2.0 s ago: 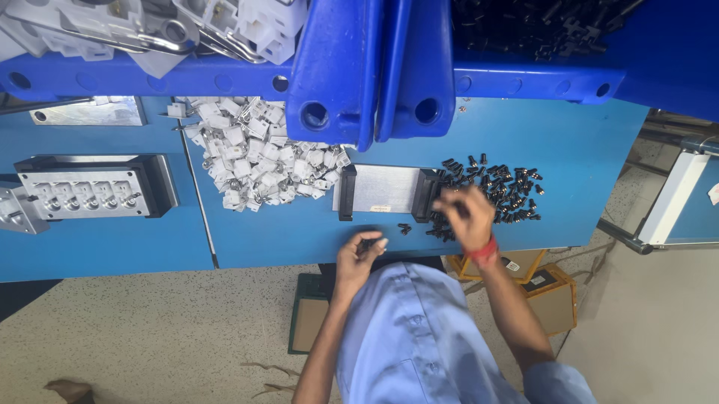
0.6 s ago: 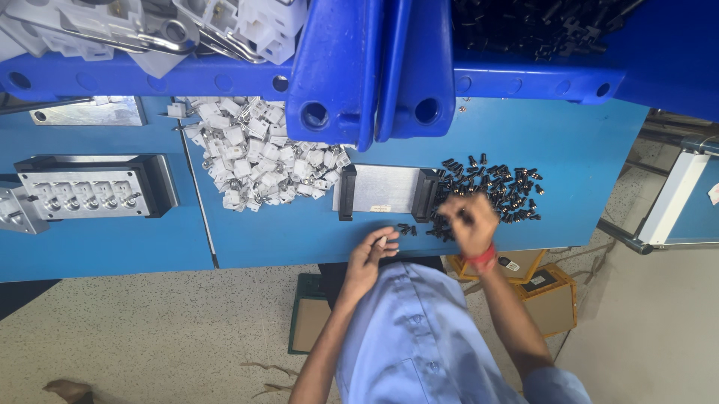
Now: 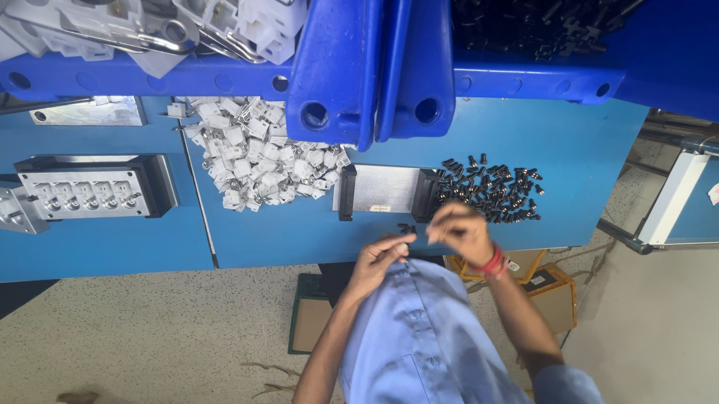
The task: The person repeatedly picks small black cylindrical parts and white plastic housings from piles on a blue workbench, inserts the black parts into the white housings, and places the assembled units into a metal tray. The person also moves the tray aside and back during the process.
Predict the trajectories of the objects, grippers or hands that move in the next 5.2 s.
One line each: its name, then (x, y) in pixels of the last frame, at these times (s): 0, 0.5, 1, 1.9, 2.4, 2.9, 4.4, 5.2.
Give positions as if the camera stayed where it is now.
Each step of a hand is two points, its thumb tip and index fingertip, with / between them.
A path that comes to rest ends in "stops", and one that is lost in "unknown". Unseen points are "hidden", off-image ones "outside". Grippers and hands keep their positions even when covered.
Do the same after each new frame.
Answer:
thin black hand tool: (456, 232) (443, 273) (488, 196) (452, 274) hidden hidden hidden (460, 171)
left hand: (403, 249)/(411, 238) (418, 284)/(414, 255) (379, 254)/(383, 245) (420, 268)/(416, 259) (495, 217)/(504, 194) (680, 8)/outside (396, 242)/(400, 253) (368, 241)/(375, 237)
right hand: (432, 234)/(429, 231) (426, 289)/(421, 273) (481, 190)/(473, 183) (422, 281)/(430, 268) (428, 243)/(433, 232) (473, 165)/(478, 155) (414, 256)/(419, 237) (431, 163)/(445, 171)

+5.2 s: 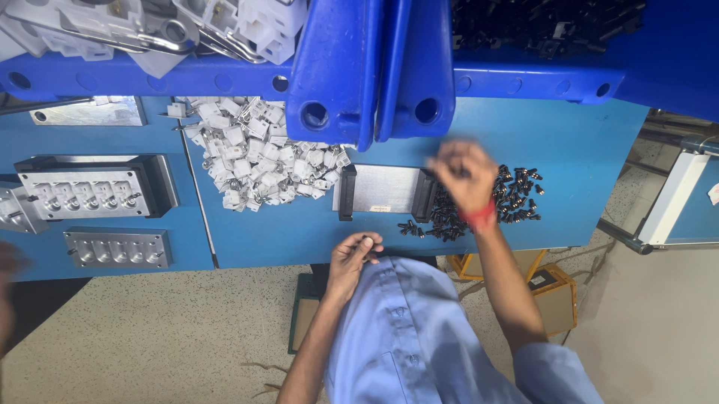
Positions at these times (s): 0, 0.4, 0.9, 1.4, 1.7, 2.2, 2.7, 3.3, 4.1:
thin black hand tool: (461, 171) (441, 268) (422, 253) (481, 158) (480, 105) (442, 270) (445, 236) (462, 108) (427, 275)
left hand: (369, 240)/(376, 236) (409, 257)/(406, 253) (410, 257)/(398, 244) (378, 239)/(384, 232) (384, 238)/(390, 225) (417, 269)/(421, 265) (384, 244)/(391, 238) (383, 245)/(384, 235) (407, 258)/(408, 253)
right hand: (432, 162)/(445, 170) (414, 266)/(427, 261) (407, 255)/(412, 244) (467, 151)/(469, 140) (454, 92)/(460, 85) (416, 273)/(424, 258) (419, 235)/(426, 220) (441, 101)/(450, 103) (418, 266)/(418, 259)

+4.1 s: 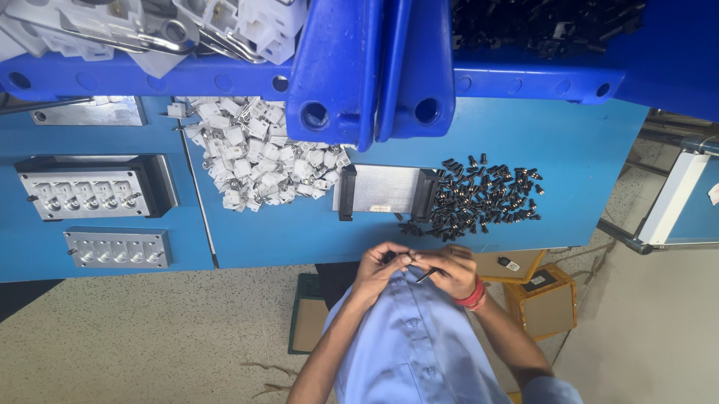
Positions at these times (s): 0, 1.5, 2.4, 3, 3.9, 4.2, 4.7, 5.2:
thin black hand tool: (428, 274) (480, 157) (433, 247) (459, 141) (450, 187) (450, 189) (451, 186) (452, 134)
left hand: (408, 257)/(409, 252) (387, 254)/(385, 248) (412, 255)/(405, 248) (400, 241)/(409, 229) (424, 184)/(426, 179) (424, 177)/(429, 181) (423, 180)/(420, 170) (423, 157)/(423, 147)
right hand: (419, 265)/(420, 258) (452, 153)/(460, 151) (415, 252)/(421, 236) (438, 135)/(447, 126) (426, 190)/(433, 177) (426, 193)/(436, 180) (428, 181)/(432, 174) (442, 145)/(438, 142)

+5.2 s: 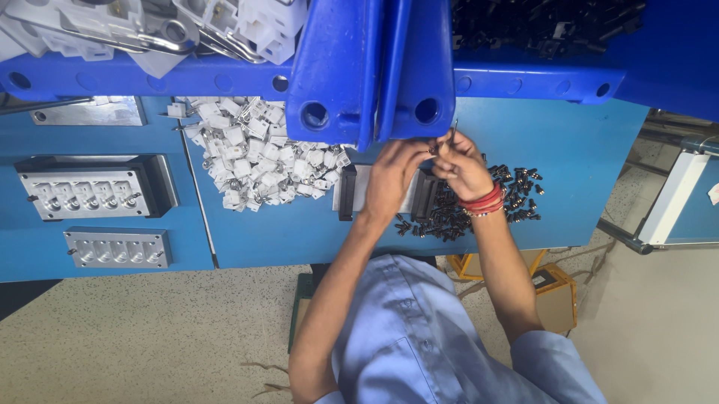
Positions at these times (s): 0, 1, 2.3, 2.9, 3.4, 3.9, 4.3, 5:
thin black hand tool: (453, 135) (454, 162) hidden hidden hidden hidden (449, 157) (451, 156)
left hand: (425, 157)/(424, 148) (421, 149)/(421, 158) (417, 151)/(413, 152) (414, 150)/(408, 151) (413, 148)/(401, 156) (417, 145)/(417, 154) (426, 146)/(421, 145) (425, 153)/(425, 151)
right hand: (444, 146)/(440, 142) (428, 162)/(431, 152) (428, 164)/(430, 161) (419, 169)/(421, 162) (421, 168)/(421, 162) (433, 156)/(433, 153) (427, 153)/(438, 130) (429, 158)/(437, 152)

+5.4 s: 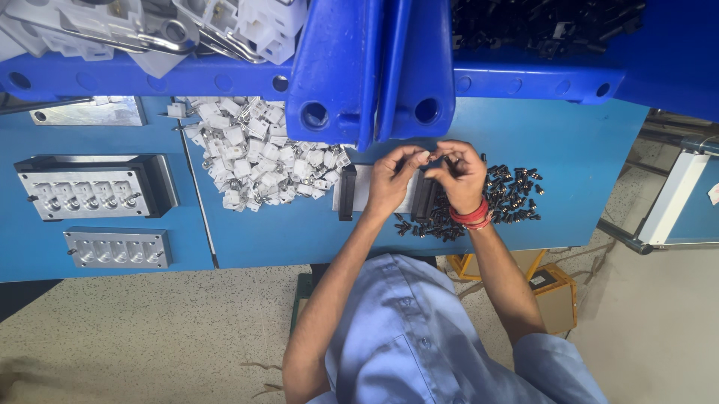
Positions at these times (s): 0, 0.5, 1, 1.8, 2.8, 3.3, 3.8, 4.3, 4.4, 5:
thin black hand tool: (451, 167) (450, 166) (450, 157) (450, 163) (455, 180) (473, 177) (424, 249) (385, 265) (382, 271) (450, 210)
small black cylindrical part: hidden hidden hidden hidden hidden hidden (401, 235) (393, 234) (392, 234) (382, 233)
left hand: (424, 157)/(427, 153) (422, 157)/(429, 155) (417, 147)/(420, 146) (421, 159)/(421, 148) (431, 185)/(433, 190) (405, 155)/(398, 140) (397, 239)/(394, 228) (377, 255)/(374, 236) (377, 265)/(375, 241) (397, 138)/(405, 128)
right hand: (427, 171)/(441, 146) (425, 170)/(430, 150) (427, 154)/(433, 145) (425, 164)/(430, 152) (431, 185)/(435, 176) (453, 174)/(456, 164) (414, 247)/(416, 235) (385, 259)/(386, 247) (374, 274)/(375, 256) (427, 200)/(434, 190)

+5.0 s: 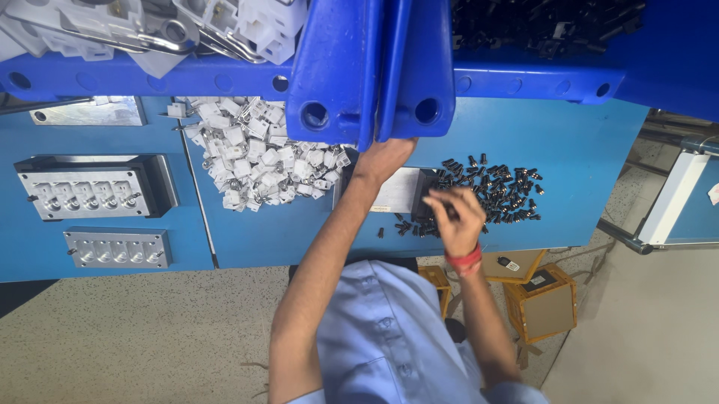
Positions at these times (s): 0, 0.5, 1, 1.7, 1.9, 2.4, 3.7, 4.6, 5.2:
metal tray with five slots: (117, 248) (117, 248) (117, 248) (117, 248) (117, 248) (120, 250) (392, 201) stops
thin black hand tool: (449, 210) (417, 153) (420, 152) (218, 303) (216, 312) hidden (446, 254) (379, 269) (387, 278)
white plastic housing: hidden hidden hidden hidden hidden hidden (323, 189) (346, 262) (361, 260)
small black cylindrical part: hidden (366, 203) (310, 256) hidden hidden hidden hidden hidden hidden
left hand: (396, 138)/(404, 129) (366, 210)/(362, 201) (307, 264)/(304, 254) (205, 303)/(197, 286) (207, 328)/(208, 299) (170, 273)/(143, 230) (335, 203)/(332, 188) (348, 267)/(355, 247) (365, 281)/(369, 249)
right hand: (426, 201)/(434, 190) (403, 155)/(410, 147) (412, 149)/(417, 141) (209, 316)/(212, 302) (211, 341)/(209, 318) (286, 297)/(286, 282) (427, 256)/(430, 244) (377, 274)/(374, 264) (385, 289)/(382, 271)

